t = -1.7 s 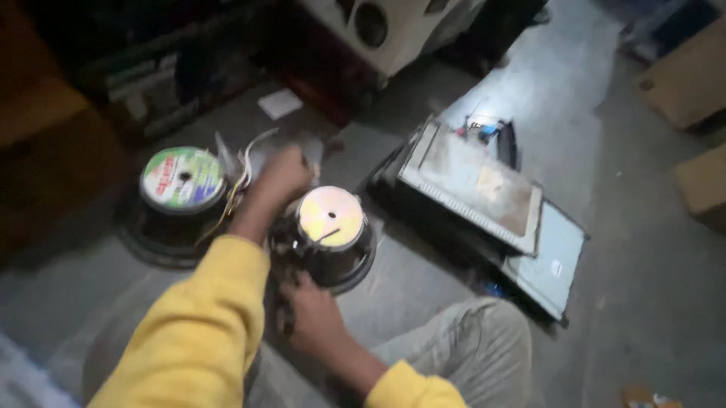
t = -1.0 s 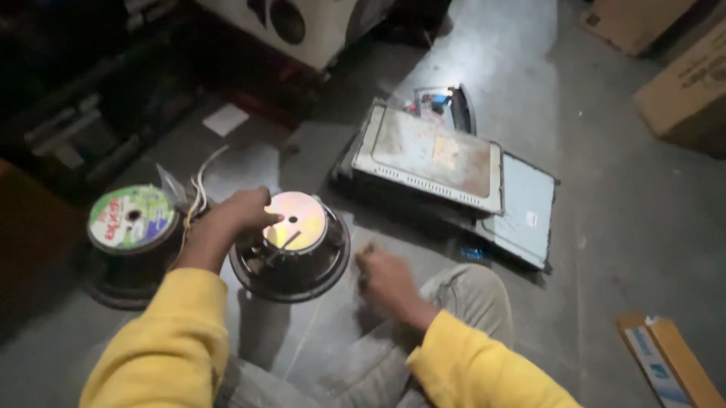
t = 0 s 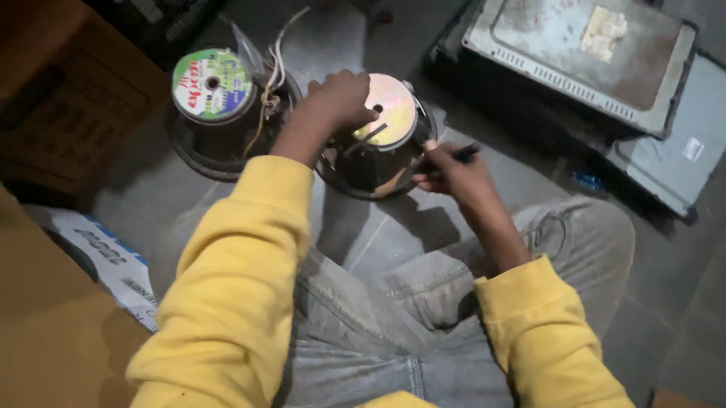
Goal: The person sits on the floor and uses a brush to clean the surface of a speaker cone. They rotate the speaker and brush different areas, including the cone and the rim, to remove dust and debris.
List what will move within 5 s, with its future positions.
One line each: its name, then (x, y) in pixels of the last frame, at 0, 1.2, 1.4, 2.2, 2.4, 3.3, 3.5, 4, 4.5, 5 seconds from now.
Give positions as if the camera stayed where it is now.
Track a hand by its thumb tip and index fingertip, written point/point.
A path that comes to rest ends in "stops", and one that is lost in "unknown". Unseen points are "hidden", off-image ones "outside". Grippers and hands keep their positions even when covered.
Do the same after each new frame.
black speaker with shiny gold magnet plate: (377, 136) (374, 153) (371, 154) (372, 149) (370, 147) (369, 147) (370, 149) (369, 152) (369, 154) (359, 144)
paintbrush with black handle: (422, 168) (413, 190) (406, 200) (388, 200) (405, 183) (385, 217) (397, 201) (412, 196) (412, 202) (457, 159)
left hand: (378, 118)/(364, 89) (375, 120)/(361, 91) (374, 120)/(361, 92) (369, 123)/(364, 102) (367, 124)/(361, 101) (370, 119)/(363, 100) (371, 120)/(364, 100) (372, 122)/(364, 103) (393, 128)/(385, 113) (377, 145)/(382, 132)
right hand: (441, 142)/(436, 156) (449, 183)/(440, 183) (428, 189)/(420, 191) (408, 193)/(400, 190) (410, 179)/(410, 176) (390, 218)/(392, 208) (395, 215)/(399, 207) (409, 210)/(412, 205) (405, 210)/(408, 204) (461, 155)/(463, 153)

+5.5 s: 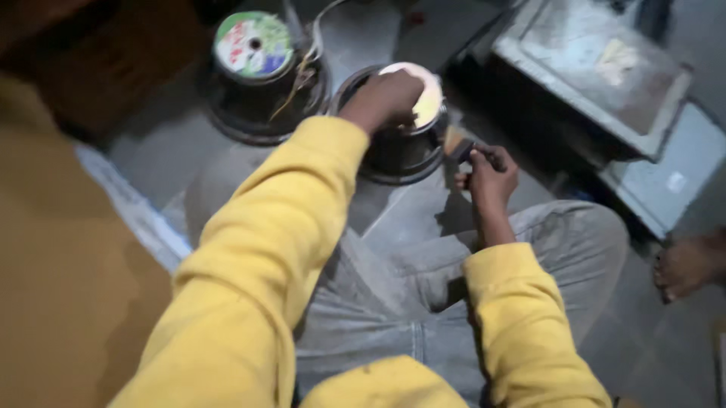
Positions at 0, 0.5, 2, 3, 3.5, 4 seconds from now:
black speaker with shiny gold magnet plate: (395, 122) (401, 127) (411, 116) (409, 123) stops
paintbrush with black handle: (467, 152) (470, 152) (596, 135) (469, 169) (454, 174) (428, 185)
left hand: (412, 130)/(418, 108) (430, 152)/(423, 82) (452, 113)/(426, 64) (462, 54)/outside (417, 59)/(404, 15) (425, 89)/(415, 57)
right hand: (480, 157)/(479, 152) (478, 152)/(477, 150) (616, 143)/(613, 140) (488, 154)/(482, 155) (459, 170)/(454, 170) (437, 177)/(437, 171)

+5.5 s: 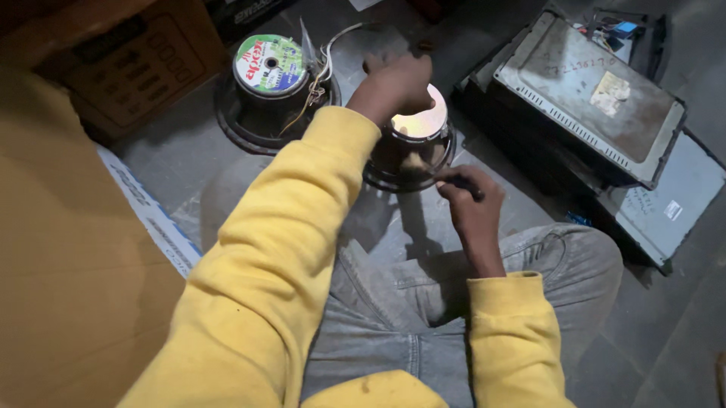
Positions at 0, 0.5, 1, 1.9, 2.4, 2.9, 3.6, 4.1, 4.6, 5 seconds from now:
black speaker with shiny gold magnet plate: (411, 136) (405, 137) (405, 138) (411, 132) (402, 123) (409, 122) (409, 128) (405, 134) (398, 134) (399, 131)
paintbrush with black handle: (439, 175) (435, 174) (456, 170) (424, 183) (441, 174) (505, 147) (515, 157) (484, 173) (484, 165) (449, 179)
left hand: (429, 105)/(421, 70) (439, 122)/(435, 87) (436, 119)/(432, 86) (432, 101)/(429, 66) (439, 122)/(426, 72) (446, 130)/(411, 61) (426, 144)/(435, 78) (429, 136)/(428, 85) (425, 145)/(432, 110) (426, 146)/(434, 118)
right hand: (443, 188)/(442, 180) (440, 187)/(438, 177) (452, 179)/(454, 172) (446, 176)/(439, 180) (473, 168)/(466, 164) (525, 153)/(527, 149) (531, 159)/(528, 152) (507, 166)/(499, 167) (501, 168)/(496, 166) (480, 172)/(475, 174)

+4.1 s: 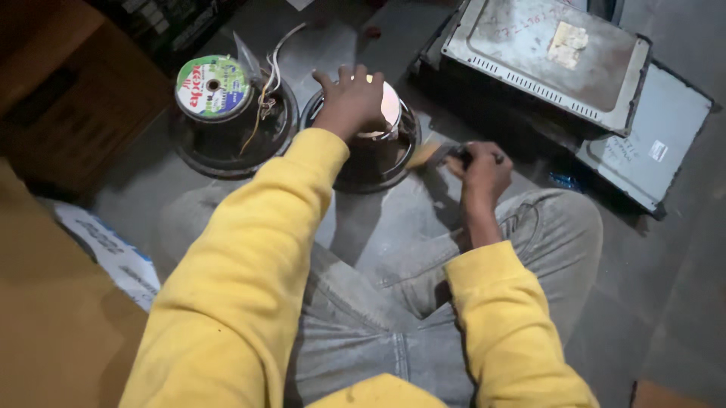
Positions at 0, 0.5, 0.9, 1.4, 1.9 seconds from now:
paintbrush with black handle: (449, 155) (448, 148) (416, 168) (420, 163) (415, 154)
left hand: (387, 128)/(376, 75) (385, 138)/(386, 101) (386, 139)/(389, 108) (389, 135)/(396, 102) (407, 89)/(403, 69)
right hand: (470, 145)/(463, 146) (465, 147)/(460, 146) (445, 156)/(441, 159) (419, 162)/(418, 159) (443, 146)/(435, 150)

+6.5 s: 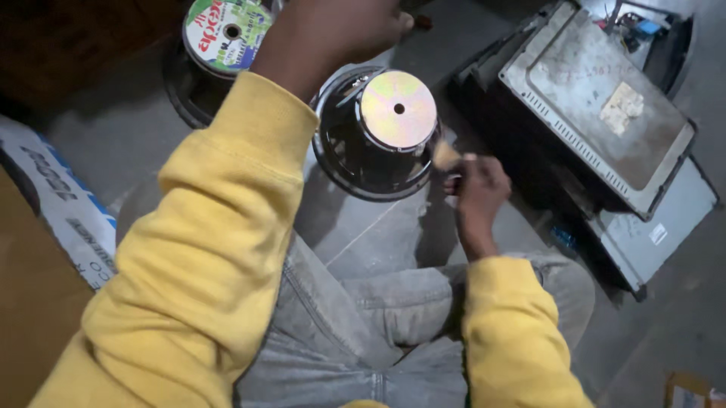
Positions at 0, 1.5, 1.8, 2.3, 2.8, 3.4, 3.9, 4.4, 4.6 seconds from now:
black speaker with shiny gold magnet plate: (382, 129) (382, 129) (382, 129) (383, 146) (391, 149) (391, 150) stops
paintbrush with black handle: (456, 165) (429, 174) (543, 181) (413, 225) stops
left hand: (403, 24)/(396, 5) (412, 80)/(408, 51) (405, 104)/(395, 85) (379, 131)/(372, 135) (368, 129)/(359, 144) (370, 148)/(380, 150) (372, 136)/(375, 138) (368, 181)/(363, 164) (405, 160)/(397, 158)
right hand: (482, 149)/(477, 158) (493, 156)/(481, 171) (539, 161)/(530, 176) (444, 158)/(441, 159) (427, 139)/(426, 151) (421, 150)/(413, 157) (399, 157)/(415, 155) (411, 161)/(415, 162) (427, 155)/(419, 159)

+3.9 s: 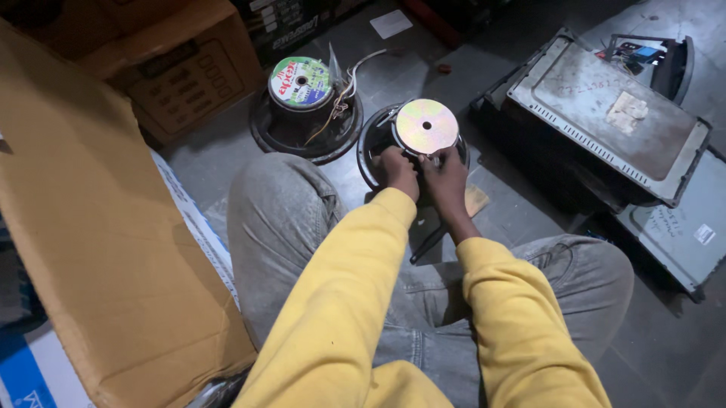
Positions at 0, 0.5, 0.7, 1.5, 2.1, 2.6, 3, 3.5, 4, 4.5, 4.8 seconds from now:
left hand: (400, 148)/(403, 150) (399, 183)/(394, 169) (428, 156)/(422, 158) (409, 89)/(404, 97) (399, 97)/(396, 102) (394, 112)/(392, 109) (393, 125)/(390, 119) (396, 130)/(387, 114) (394, 134)/(384, 119) (400, 131)/(387, 126) (398, 132)/(390, 129)
right hand: (423, 156)/(436, 155) (434, 162)/(437, 164) (447, 159)/(441, 163) (452, 146)/(436, 166) (442, 145)/(436, 163) (455, 150)/(445, 167) (457, 154)/(448, 171) (440, 166)/(438, 172) (422, 167)/(422, 172) (429, 157)/(425, 162) (464, 153)/(459, 154)

